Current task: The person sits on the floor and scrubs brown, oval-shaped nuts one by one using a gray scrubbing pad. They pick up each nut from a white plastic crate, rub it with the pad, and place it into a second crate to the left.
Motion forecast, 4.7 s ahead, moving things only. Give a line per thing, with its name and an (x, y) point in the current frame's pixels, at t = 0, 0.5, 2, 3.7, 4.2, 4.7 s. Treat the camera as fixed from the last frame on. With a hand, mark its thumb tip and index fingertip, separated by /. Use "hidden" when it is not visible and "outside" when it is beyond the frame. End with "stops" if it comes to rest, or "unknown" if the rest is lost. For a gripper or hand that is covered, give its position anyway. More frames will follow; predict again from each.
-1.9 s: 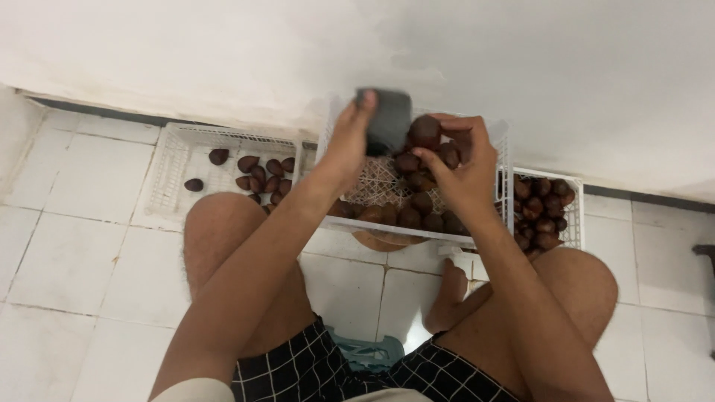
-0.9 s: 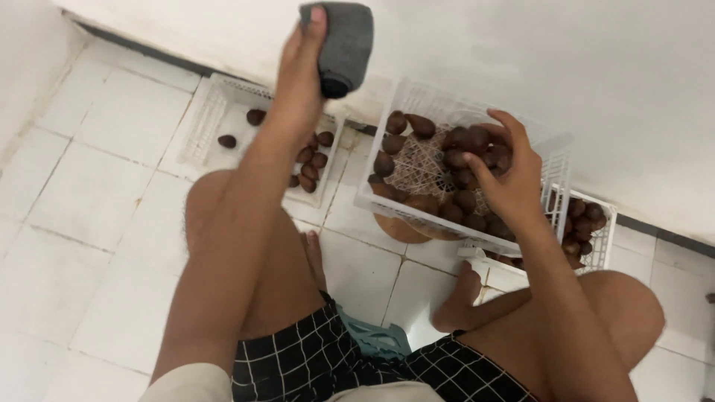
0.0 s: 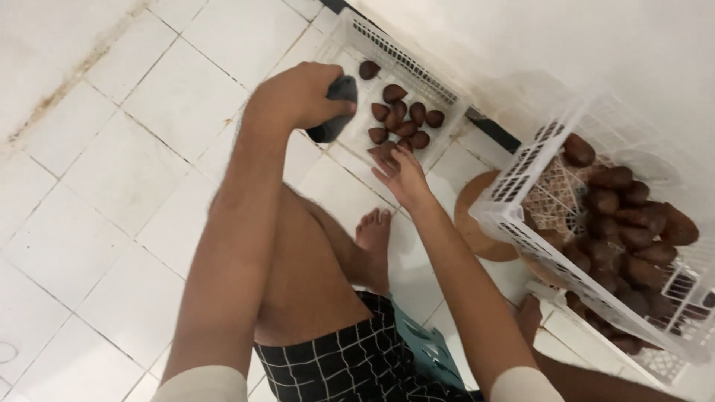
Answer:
gray scrubbing pad: (334, 109) (379, 80) outside outside outside (686, 158)
left hand: (349, 106)/(328, 101) (390, 81)/(379, 63) outside outside outside (678, 164)/(698, 133)
right hand: (392, 151)/(391, 143) (388, 164)/(386, 157) outside unknown

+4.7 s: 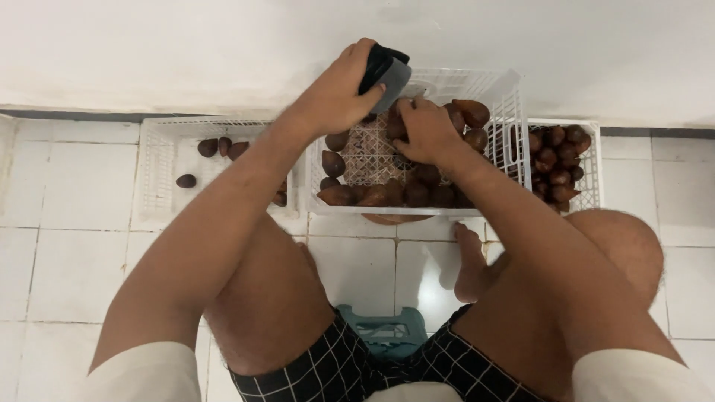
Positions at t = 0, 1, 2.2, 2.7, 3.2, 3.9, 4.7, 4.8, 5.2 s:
gray scrubbing pad: (385, 78) (382, 27) (436, 45) (411, 35) (432, 42) (478, 66) (437, 47) (409, 40) (437, 49)
brown oval nut: (400, 116) (439, 94) (490, 72) (484, 70) (466, 77) (464, 75) (462, 73) (468, 69) (454, 82)
left hand: (381, 88)/(380, 56) (385, 11)/outside (440, 30)/(430, 13) (416, 5)/outside (430, 23)/(416, 17) (471, 42)/(456, 53) (421, 18)/(423, 26) (403, 12)/(409, 23) (431, 19)/(426, 32)
right hand: (395, 145)/(398, 108) (461, 70)/(422, 70) (478, 86)/(472, 61) (462, 94)/(488, 44) (450, 102)/(490, 54) (507, 56)/(467, 50) (486, 54)/(452, 58) (497, 46)/(458, 52) (469, 75)/(438, 68)

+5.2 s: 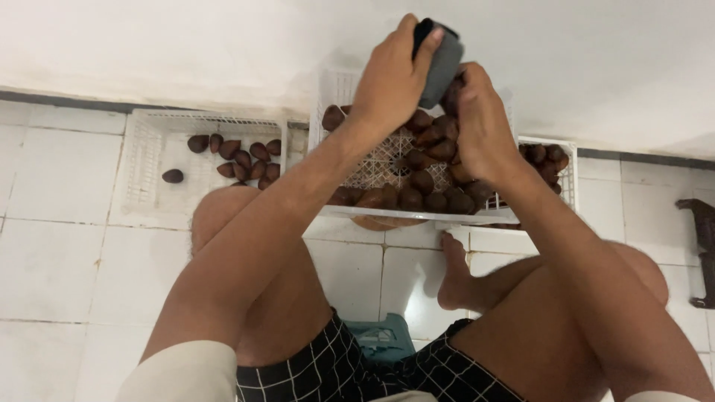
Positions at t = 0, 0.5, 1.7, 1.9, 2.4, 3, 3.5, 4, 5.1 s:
gray scrubbing pad: (439, 63) (420, 75) (434, 83) (447, 105) (379, 37) (470, 63) (486, 47) (476, 56) (494, 59)
brown oval nut: (456, 94) (465, 94) (479, 60) (454, 73) (479, 67) (453, 68) (439, 65) (431, 67) (441, 62)
left hand: (437, 34)/(428, 46) (424, 49)/(409, 63) (423, 51)/(434, 60) (435, 73)/(454, 61) outside (440, 91)/(451, 24) (446, 86)/(440, 32) (439, 90)/(439, 46) (439, 85)/(441, 43)
right hand: (473, 87)/(440, 80) (440, 117)/(490, 19) (456, 78)/(491, 37) (449, 87)/(455, 54) (467, 82)/(491, 44) (447, 77)/(457, 52) (467, 62)/(492, 26) (464, 76)/(458, 33) (467, 81)/(485, 22)

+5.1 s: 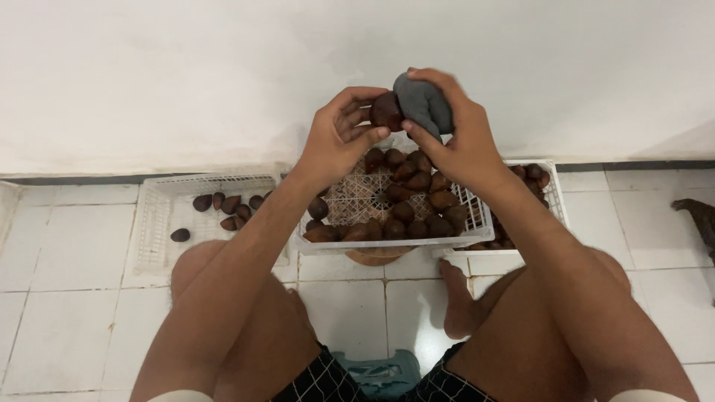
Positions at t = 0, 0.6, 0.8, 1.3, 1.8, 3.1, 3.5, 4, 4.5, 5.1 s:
gray scrubbing pad: (423, 104) (436, 108) (417, 123) (414, 123) (418, 109) (447, 94) (429, 99) (429, 95) (441, 125) (427, 127)
brown oval nut: (387, 111) (388, 102) (392, 102) (379, 121) (377, 111) (370, 125) (372, 115) (381, 115) (387, 130) (390, 135)
left hand: (388, 129)/(385, 96) (389, 121)/(390, 91) (392, 114)/(396, 86) (370, 99)/(394, 128) (377, 127)/(375, 94) (366, 141)/(365, 107) (365, 131)/(364, 98) (382, 137)/(377, 96) (381, 133)/(392, 125) (400, 155)/(397, 117)
right hand: (407, 124)/(410, 78) (409, 140)/(406, 114) (401, 145)/(389, 132) (396, 142)/(391, 123) (414, 121)/(406, 77) (449, 119)/(426, 77) (437, 128)/(412, 81) (427, 101)/(439, 72) (424, 121)/(416, 106) (440, 99)/(425, 107)

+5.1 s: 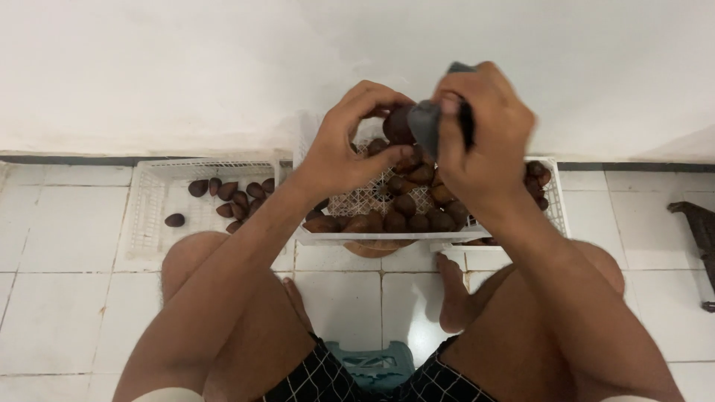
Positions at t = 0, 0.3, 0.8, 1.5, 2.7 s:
gray scrubbing pad: (442, 116) (459, 98) (444, 90) (393, 118) (425, 107)
brown oval nut: (401, 124) (397, 117) (401, 126) hidden (384, 111)
left hand: (410, 145)/(410, 105) (403, 140)/(406, 104) (409, 148)/(406, 126) (381, 153)/(387, 119) (391, 128)/(395, 80)
right hand: (458, 87)/(441, 95) (468, 78)/(454, 87) (431, 95)/(431, 86) (395, 122)/(388, 110) (438, 72)/(419, 77)

